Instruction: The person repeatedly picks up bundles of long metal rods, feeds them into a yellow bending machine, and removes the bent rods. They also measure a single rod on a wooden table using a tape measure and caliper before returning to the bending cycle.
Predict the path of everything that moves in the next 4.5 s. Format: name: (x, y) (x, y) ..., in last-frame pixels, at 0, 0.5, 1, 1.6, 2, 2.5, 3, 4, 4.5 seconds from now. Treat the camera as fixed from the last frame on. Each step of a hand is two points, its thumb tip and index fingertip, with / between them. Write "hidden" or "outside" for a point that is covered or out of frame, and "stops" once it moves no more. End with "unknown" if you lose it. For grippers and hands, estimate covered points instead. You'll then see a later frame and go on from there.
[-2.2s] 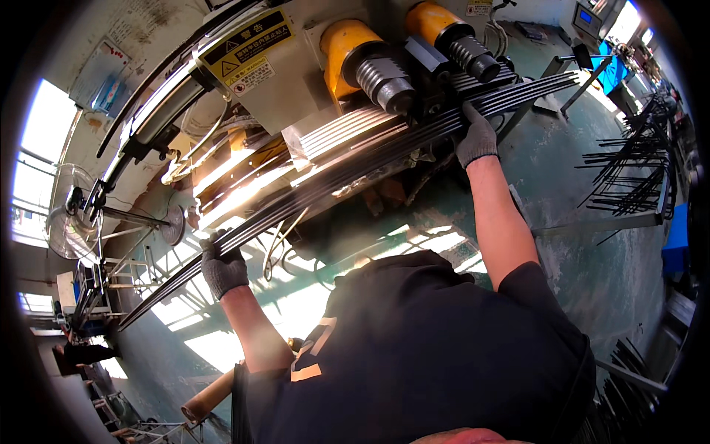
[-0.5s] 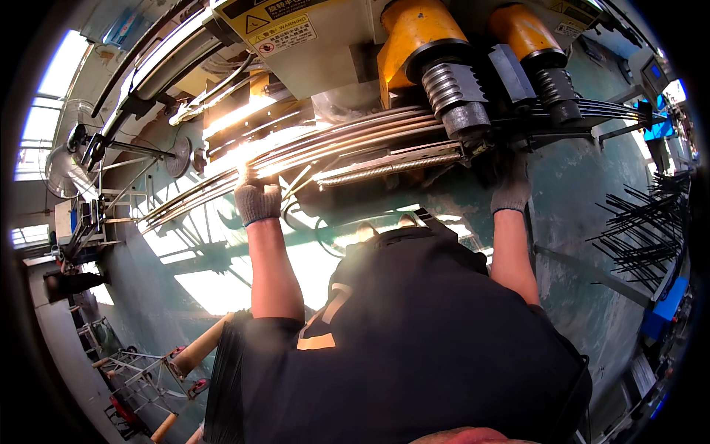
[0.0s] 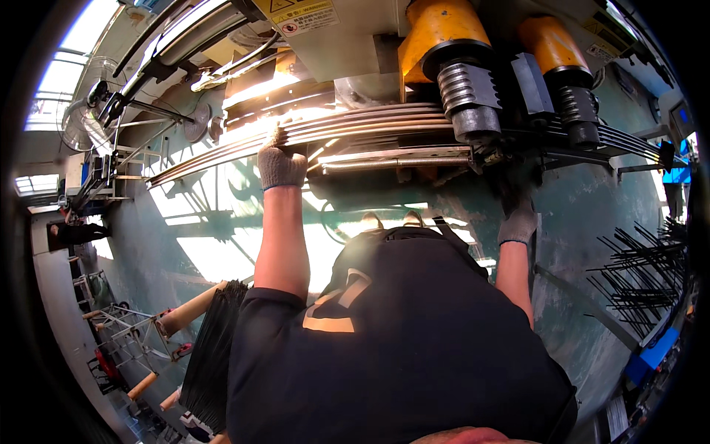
bundle of long dark metal rods: (416, 120) (389, 121) (182, 178) (264, 143) (368, 117) (406, 110) (406, 110) (509, 123) (529, 137)
left hand: (285, 127)/(290, 117) (319, 134)/(327, 127) (163, 188)/(173, 173) (153, 171)/(168, 163) (160, 199)/(176, 188) (299, 187)/(307, 184) (276, 173)/(291, 176) (124, 114)/(147, 87) unknown
right hand: (528, 190)/(519, 184) (497, 179)/(489, 185) (449, 224)/(441, 230) (433, 241)/(429, 249) (438, 229)/(441, 227) (454, 206)/(458, 204) (472, 211)/(473, 214) (535, 111)/(533, 109) (533, 94)/(534, 93)

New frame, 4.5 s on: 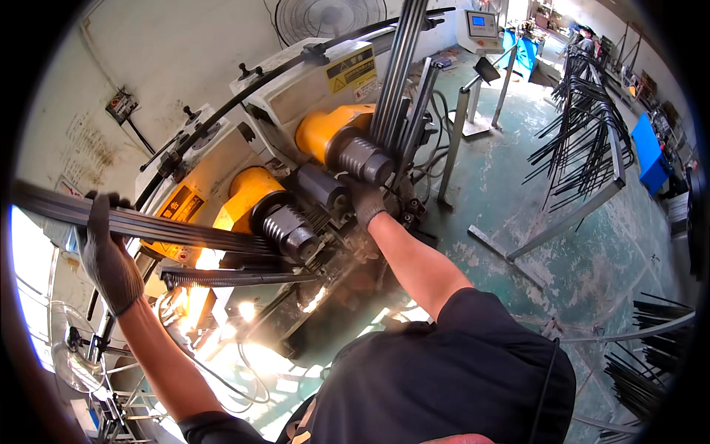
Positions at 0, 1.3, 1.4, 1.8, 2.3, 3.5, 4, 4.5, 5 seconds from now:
bundle of long dark metal rods: (333, 218) (336, 208) (337, 206) (338, 203) (331, 213) (328, 222) (425, 261) (621, 211) (621, 171)
left hand: (101, 199)/(101, 193) (172, 115)/(163, 112) (172, 114)/(164, 112) (163, 97)/(160, 101) (139, 142)/(141, 123) (168, 135)/(156, 121) (176, 323)/(169, 295) (464, 317)/(464, 312) (505, 272)/(501, 268)
right hand: (342, 178)/(346, 174) (336, 187)/(340, 187) (338, 185)/(338, 183) (337, 185)/(338, 182) (338, 198)/(338, 195) (345, 193)/(340, 189) (432, 215)/(427, 219) (615, 197)/(617, 199) (614, 166)/(618, 153)

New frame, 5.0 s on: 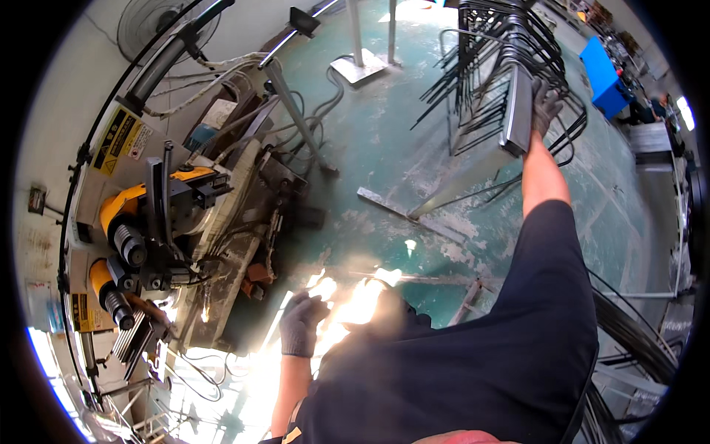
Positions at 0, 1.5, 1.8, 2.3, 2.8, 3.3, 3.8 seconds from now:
left hand: (306, 304)/(306, 295) outside outside outside outside outside outside
right hand: (530, 104)/(535, 85) outside outside outside outside outside outside/(262, 443)

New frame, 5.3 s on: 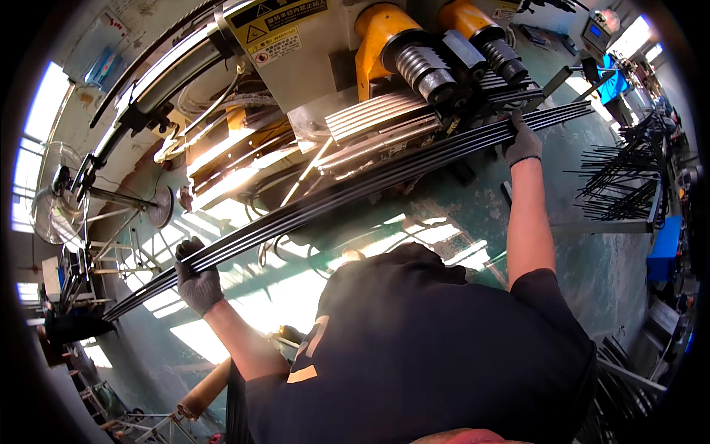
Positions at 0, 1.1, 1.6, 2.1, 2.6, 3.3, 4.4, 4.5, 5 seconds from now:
bundle of long dark metal rods: (372, 178) (392, 112) (381, 117) (380, 117) (327, 137) (289, 156) (262, 165) (267, 162) (273, 157)
left hand: (178, 259)/(179, 248) (265, 167)/(262, 150) (216, 187)/(220, 177) (247, 168)/(253, 158) (185, 226)/(201, 209) (149, 247)/(154, 241) (164, 242)/(159, 238) (167, 243)/(160, 238) (150, 246)/(143, 241)
right hand: (515, 111)/(509, 113) (463, 82)/(460, 88) (456, 91)/(462, 90) (473, 111)/(474, 108) (462, 162)/(459, 168) (430, 214)/(428, 219) (420, 209)/(419, 213) stops

